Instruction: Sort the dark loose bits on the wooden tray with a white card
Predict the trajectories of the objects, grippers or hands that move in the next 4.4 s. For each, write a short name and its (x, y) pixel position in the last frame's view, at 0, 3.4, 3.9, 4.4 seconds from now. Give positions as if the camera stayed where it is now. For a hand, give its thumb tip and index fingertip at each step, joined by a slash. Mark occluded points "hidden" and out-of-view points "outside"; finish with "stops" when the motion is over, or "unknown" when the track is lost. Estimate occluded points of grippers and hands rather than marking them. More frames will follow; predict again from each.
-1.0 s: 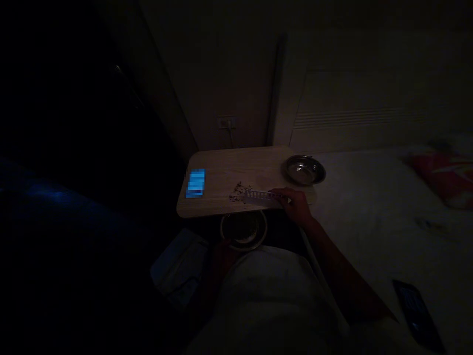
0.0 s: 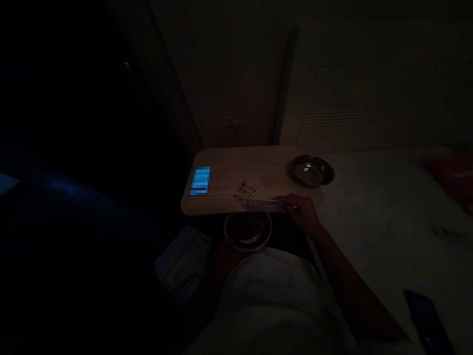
white card with patterned edge: (264, 205) (270, 202) (272, 196) (270, 196)
right hand: (282, 203)/(274, 198) (282, 199)/(279, 194) (284, 193)/(280, 188) (281, 194)/(277, 188)

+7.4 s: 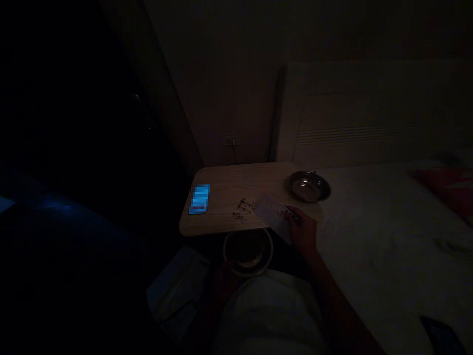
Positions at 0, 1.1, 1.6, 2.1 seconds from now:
white card with patterned edge: (273, 215) hidden (261, 203) (256, 202)

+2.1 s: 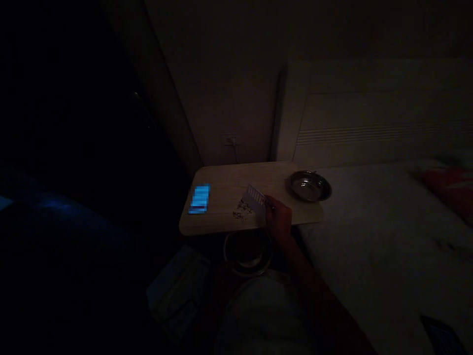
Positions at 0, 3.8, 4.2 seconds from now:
left hand: (235, 260)/(240, 253) (240, 264)/(237, 262) (240, 265)/(238, 262)

